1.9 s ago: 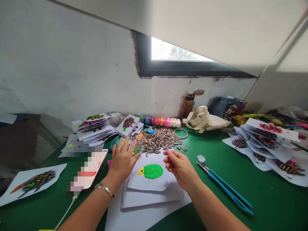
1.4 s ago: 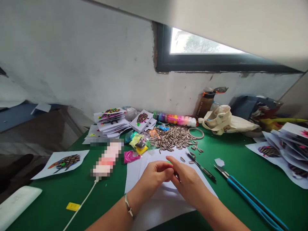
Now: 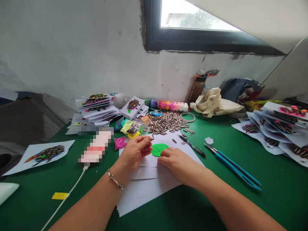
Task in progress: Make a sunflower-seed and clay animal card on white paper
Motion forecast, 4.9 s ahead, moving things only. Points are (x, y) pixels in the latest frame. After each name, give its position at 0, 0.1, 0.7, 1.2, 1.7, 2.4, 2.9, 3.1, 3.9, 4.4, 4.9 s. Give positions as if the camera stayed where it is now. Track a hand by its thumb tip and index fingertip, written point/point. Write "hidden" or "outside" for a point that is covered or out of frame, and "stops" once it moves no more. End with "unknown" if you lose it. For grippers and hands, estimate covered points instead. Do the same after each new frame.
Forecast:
left hand: (153, 137)/(151, 139) (154, 138)/(151, 139) (163, 145)/(161, 155) (161, 142)/(162, 154) (162, 144)/(162, 156) (163, 147)/(161, 156) (165, 150)/(163, 154) (164, 149)/(162, 153) (160, 144)/(159, 149) (159, 142)/(158, 146) (157, 140)/(155, 147)
right hand: (164, 165)/(162, 170) (167, 161)/(167, 170) (164, 150)/(159, 152) (164, 149)/(159, 150) (164, 150)/(159, 150) (165, 150)/(160, 153) (165, 150)/(161, 154) (166, 149)/(164, 153) (167, 146)/(165, 149) (167, 141)/(165, 143) (165, 142)/(166, 150)

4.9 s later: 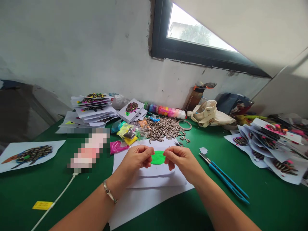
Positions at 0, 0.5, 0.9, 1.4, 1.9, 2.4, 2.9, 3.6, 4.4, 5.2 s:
small piece of dark clay: hidden (166, 153) hidden hidden hidden hidden (166, 159) (164, 159) (161, 159) (157, 148)
left hand: (157, 148)/(153, 155) (156, 147)/(153, 157) (159, 149)/(155, 160) (163, 151)/(158, 171) (164, 153)/(162, 168) (167, 158)/(163, 166) (160, 152)/(159, 159) (165, 162)/(166, 165) (165, 161)/(161, 167) (154, 148)/(154, 151)
right hand: (164, 151)/(165, 159) (165, 156)/(166, 165) (164, 158)/(160, 157) (160, 161)/(155, 160) (162, 157)/(159, 158) (163, 156)/(160, 157) (167, 158)/(164, 159) (166, 159)/(162, 159) (164, 160)/(160, 164) (162, 145)/(161, 148)

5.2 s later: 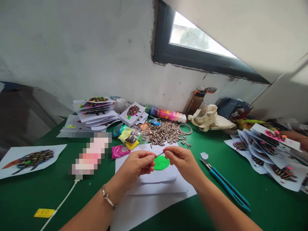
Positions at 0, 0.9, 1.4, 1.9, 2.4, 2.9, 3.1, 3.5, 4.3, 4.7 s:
small piece of dark clay: (160, 155) (155, 153) (155, 157) (155, 157) (157, 157) (157, 158) (157, 157) (156, 156) (155, 155) (153, 154)
left hand: (157, 155)/(156, 157) (153, 151)/(150, 160) (155, 153)/(154, 158) (159, 158)/(161, 159) (160, 158)/(158, 163) (159, 158)/(156, 163) (158, 157)/(154, 160) (155, 155)/(154, 155) stops
right hand: (165, 152)/(163, 154) (161, 151)/(159, 153) (162, 150)/(161, 153) (157, 155)/(153, 158) (159, 160)/(155, 163) (158, 160)/(155, 163) (160, 157)/(158, 160) (159, 156)/(155, 156) (161, 152)/(164, 162) (161, 153)/(163, 156)

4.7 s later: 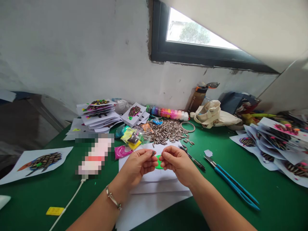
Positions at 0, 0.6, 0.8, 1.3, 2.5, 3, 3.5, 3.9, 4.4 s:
small plastic bag of dark clay: (134, 138) (134, 138) hidden hidden (158, 151) (161, 150) (159, 153) stops
small piece of dark clay: (154, 153) (148, 155) stops
left hand: (154, 151)/(155, 153) (150, 151)/(149, 148) (140, 141)/(139, 143) (137, 143)/(138, 135) (155, 160)/(166, 153) (161, 163)/(163, 157) (155, 156)/(158, 159) (155, 157)/(160, 159) (156, 160)/(161, 161)
right hand: (162, 152)/(164, 155) (166, 147)/(165, 151) (170, 144)/(167, 152) (165, 149)/(165, 154) (167, 150)/(167, 153) (163, 156)/(162, 161) (164, 155)/(161, 153) (161, 157)/(158, 161) (161, 158)/(161, 163)

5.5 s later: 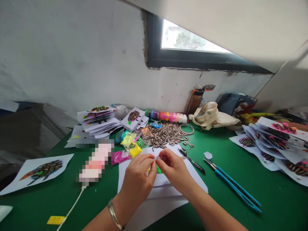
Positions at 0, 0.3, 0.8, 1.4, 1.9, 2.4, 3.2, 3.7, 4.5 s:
small plastic bag of dark clay: (156, 158) (157, 157) (143, 144) (133, 135) stops
small piece of dark clay: hidden hidden (146, 161) hidden hidden hidden (153, 164) (152, 165) (155, 166)
white card with green and yellow clay animal: (159, 173) (159, 173) (159, 173) (159, 173) (159, 173) (155, 166) (154, 176) stops
left hand: (154, 162)/(157, 165) (162, 168)/(160, 160) (141, 139)/(142, 141) (149, 160)/(150, 165) (144, 154)/(147, 154) (150, 159)/(147, 158) (155, 164)/(155, 165) (156, 165)/(155, 171) (156, 165)/(156, 173)
right hand: (159, 161)/(158, 161) (162, 159)/(162, 161) (168, 152)/(167, 151) (167, 156)/(164, 158) (163, 161)/(158, 162) (171, 165)/(165, 160) (157, 163)/(154, 165) (157, 167)/(152, 171) (158, 168)/(155, 170)

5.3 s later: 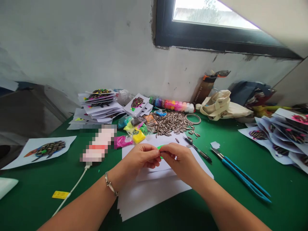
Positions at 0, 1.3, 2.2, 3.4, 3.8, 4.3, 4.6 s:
right hand: (164, 153)/(159, 157) (167, 148)/(169, 155) (167, 147)/(165, 149) (173, 150)/(172, 156) (173, 150)/(172, 157) (172, 151)/(170, 150) (173, 150)/(173, 157)

